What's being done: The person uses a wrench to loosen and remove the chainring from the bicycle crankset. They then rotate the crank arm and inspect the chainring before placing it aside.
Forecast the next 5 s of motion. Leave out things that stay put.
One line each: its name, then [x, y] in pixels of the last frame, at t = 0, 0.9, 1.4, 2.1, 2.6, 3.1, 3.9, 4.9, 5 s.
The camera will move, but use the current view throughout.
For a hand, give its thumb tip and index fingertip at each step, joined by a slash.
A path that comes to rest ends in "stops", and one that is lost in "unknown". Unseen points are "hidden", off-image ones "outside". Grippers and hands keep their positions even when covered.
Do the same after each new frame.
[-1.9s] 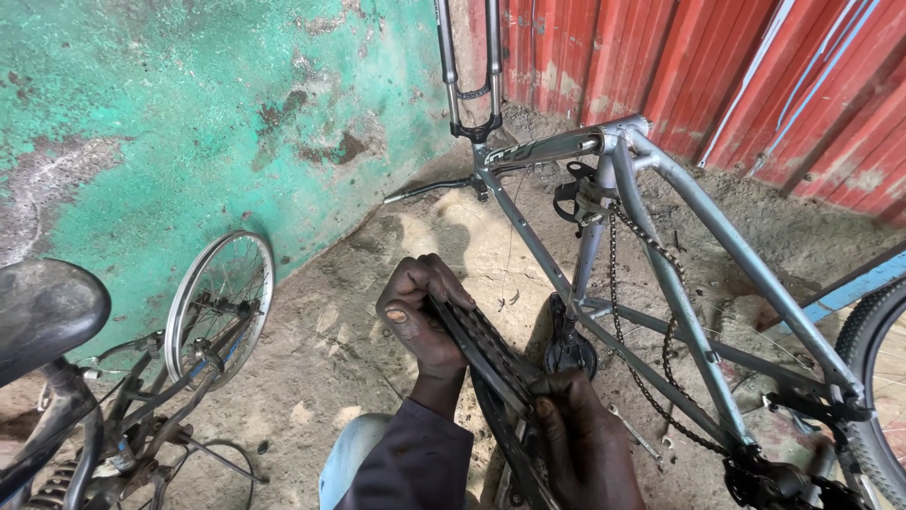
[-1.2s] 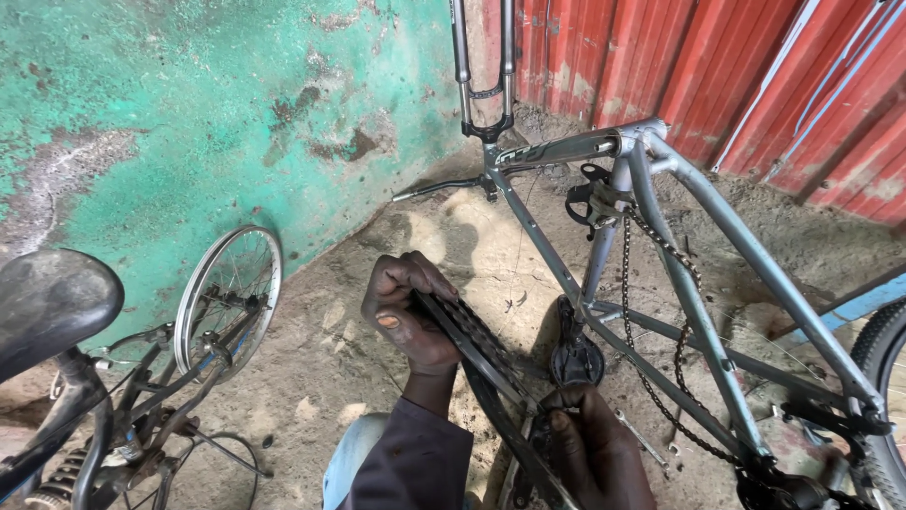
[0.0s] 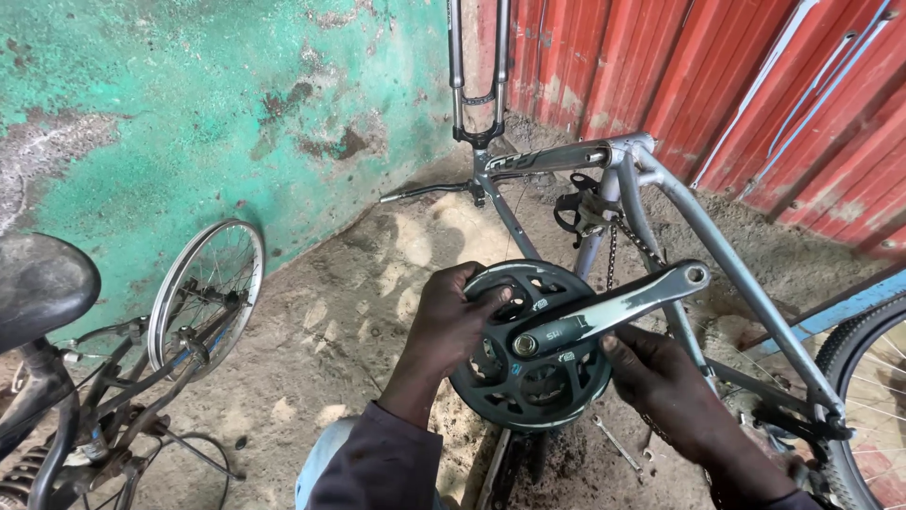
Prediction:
crankset with chainrings and crank arm: [532, 343] [531, 333] [536, 336] [538, 322] [538, 325] [546, 318] [538, 346] [544, 353] [544, 350]
left hand: [506, 297]/[503, 293] [504, 294]/[501, 284] [515, 295]/[510, 288] [514, 287]/[515, 278] [498, 298]/[499, 277] [492, 301]/[494, 289] [510, 302]/[507, 292] [507, 305]/[515, 302] [506, 303]/[516, 299]
right hand: [607, 345]/[585, 355] [655, 323]/[654, 327] [631, 329]/[629, 342] [661, 328]/[641, 327] [646, 348]/[640, 346] [645, 345]/[638, 347] [648, 344]/[629, 354] [652, 339]/[635, 337] [656, 335]/[634, 310]

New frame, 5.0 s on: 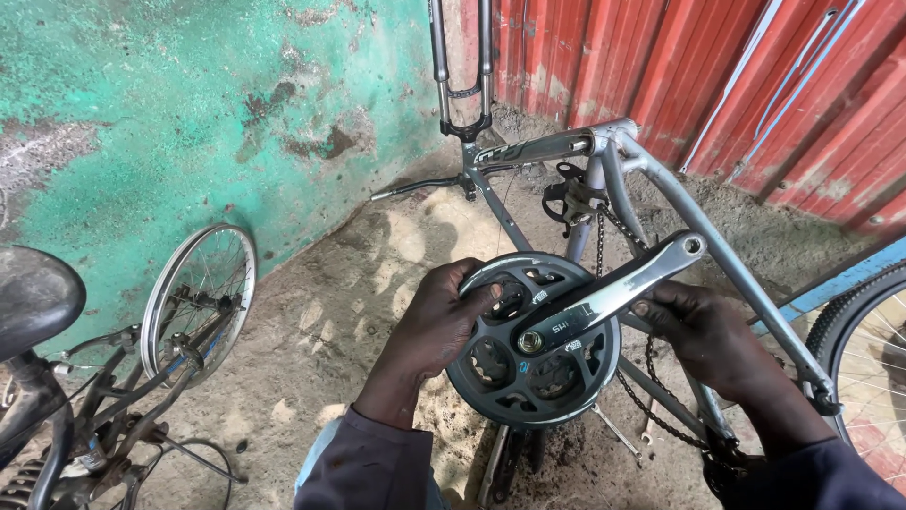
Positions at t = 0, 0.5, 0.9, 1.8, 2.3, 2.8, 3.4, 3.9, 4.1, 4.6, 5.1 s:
crankset with chainrings and crank arm: [534, 340] [518, 315] [523, 339] [585, 327] [546, 345] [532, 352] [524, 317] [471, 305] [468, 315] [473, 329] [494, 327]
thin metal wire pick: hidden [623, 292] [613, 312] hidden hidden [623, 348] [653, 315] [608, 334] [592, 356] [557, 362] [573, 355]
left hand: [495, 294]/[505, 290] [475, 276]/[481, 269] [487, 293]/[491, 300] [546, 344]/[554, 294] [520, 316]/[527, 287] [470, 334]/[507, 305] [478, 307]/[490, 276] [437, 316]/[431, 260] [420, 286]/[425, 257] [442, 301]/[441, 270] [465, 313]/[456, 280]
right hand: [645, 322]/[624, 298] [662, 307]/[648, 301] [646, 317]/[632, 306] [644, 321]/[633, 313] [681, 313]/[667, 309] [667, 368]/[674, 358] [742, 331]/[725, 328] [669, 373]/[658, 362] [647, 388]/[645, 375] [631, 398]/[623, 377] [631, 392]/[623, 367]

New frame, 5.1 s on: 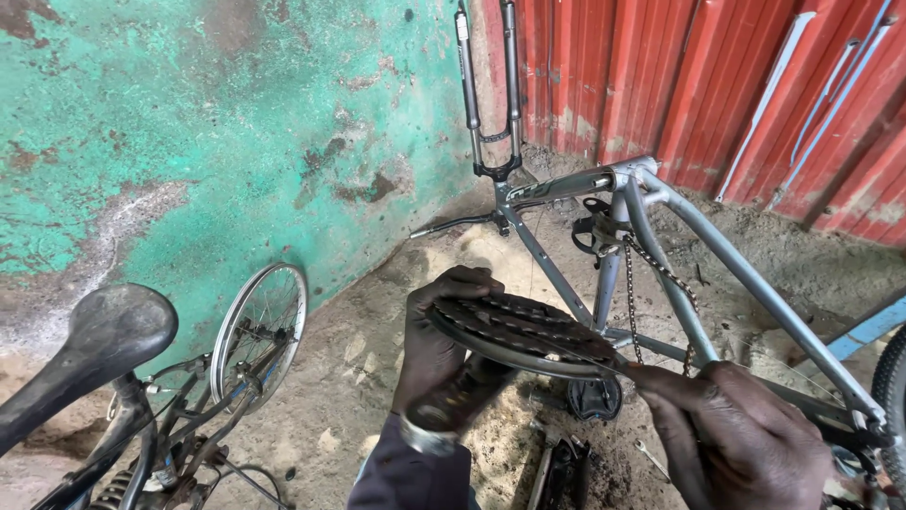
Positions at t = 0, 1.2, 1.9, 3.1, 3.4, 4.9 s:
crankset with chainrings and crank arm: [521, 340] [540, 332] [590, 314] [528, 340] [529, 339] [497, 345]
thin metal wire pick: [595, 364] hidden hidden hidden hidden [547, 360]
left hand: [494, 328]/[484, 297] [503, 303]/[495, 286] [512, 296]/[562, 300] [483, 296]/[524, 298] [487, 297]/[518, 307] [421, 288]/[460, 294]
right hand: [652, 398]/[642, 374] [673, 348]/[658, 366] [671, 309]/[649, 311] [637, 337]/[620, 332] [625, 342]/[613, 332] [591, 387]/[583, 377]

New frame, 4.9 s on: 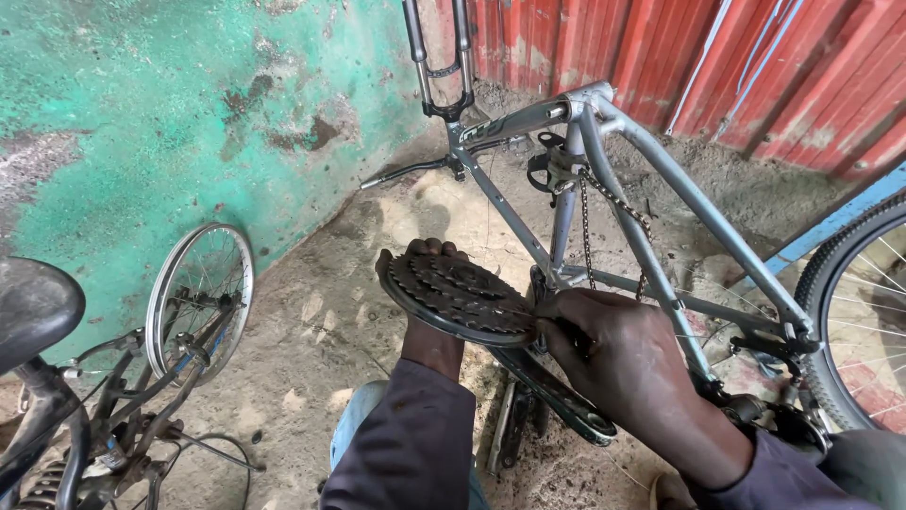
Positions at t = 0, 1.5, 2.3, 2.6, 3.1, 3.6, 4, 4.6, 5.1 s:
crankset with chainrings and crank arm: [462, 300] [462, 300] [458, 302] [453, 307] [442, 301] [423, 297] [440, 297] [438, 292] [441, 298]
thin metal wire pick: [512, 312] [506, 328] [503, 328] [489, 336] [484, 342] [521, 309] [498, 318] stops
left hand: [377, 247]/[419, 251] [370, 242]/[419, 252] [364, 245]/[411, 252] [367, 238]/[414, 249] [338, 243]/[397, 249] [308, 261]/[367, 256] [332, 253]/[391, 253] [309, 254]/[381, 255] [341, 254]/[394, 258]
right hand: [558, 335]/[550, 326] [550, 350]/[543, 342] [546, 355]/[535, 348] [537, 364]/[523, 358] [521, 368]/[511, 359] [563, 327]/[551, 325] [522, 341]/[519, 334] [573, 330]/[565, 339] [543, 332]/[536, 334]

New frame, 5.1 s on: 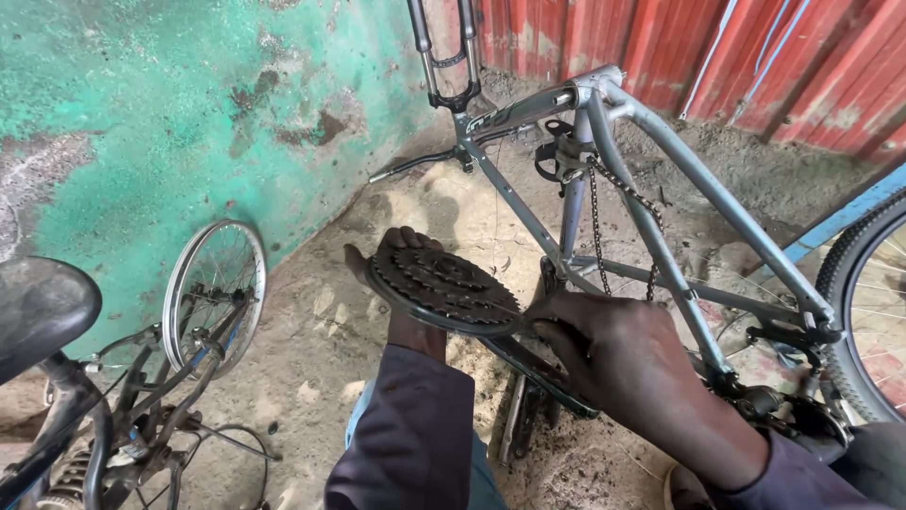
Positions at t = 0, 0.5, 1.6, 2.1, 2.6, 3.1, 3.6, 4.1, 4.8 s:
crankset with chainrings and crank arm: [447, 292] [451, 294] [452, 296] [465, 299] [460, 295] [456, 297] [455, 294] [456, 290] [443, 293]
thin metal wire pick: [503, 310] [501, 317] [497, 321] [502, 319] [498, 326] [499, 329] [496, 329] [500, 328] [490, 333]
left hand: [348, 250]/[399, 253] [358, 248]/[408, 252] [368, 241]/[415, 248] [376, 240]/[431, 249] [353, 240]/[415, 243] [351, 240]/[418, 250] [348, 236]/[417, 245] [341, 237]/[409, 244] [330, 245]/[398, 247]
right hand: [547, 326]/[540, 328] [531, 334]/[537, 348] [517, 340]/[520, 347] [521, 340]/[533, 350] [519, 347]/[526, 356] [520, 349]/[520, 351] [514, 348]/[523, 351] [518, 345]/[528, 359] [525, 359]/[500, 340]

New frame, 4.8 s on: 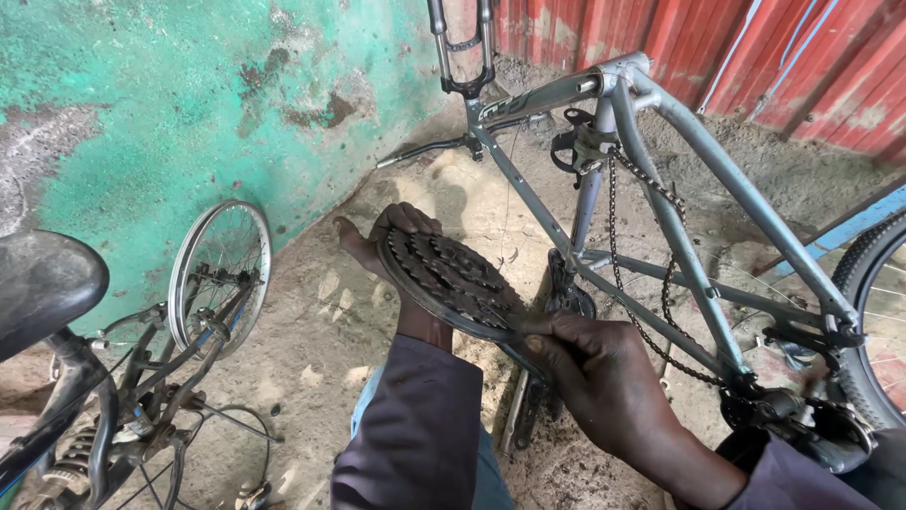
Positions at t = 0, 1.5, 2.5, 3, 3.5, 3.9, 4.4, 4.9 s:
crankset with chainrings and crank arm: [453, 283] [457, 281] [452, 281] [455, 284] [436, 259] [449, 275] stops
left hand: [338, 231]/[408, 235] [331, 228]/[405, 233] [321, 230]/[397, 237] [328, 234]/[402, 241] [305, 239]/[358, 253] [318, 225]/[380, 245] [331, 236]/[395, 240] [336, 227]/[405, 233]
right hand: [540, 354]/[514, 333] [589, 334]/[544, 307] [546, 339]/[520, 319] [579, 339]/[538, 317] [614, 313]/[554, 292] [600, 308]/[545, 284] [590, 316]/[574, 318] [583, 330]/[526, 291]

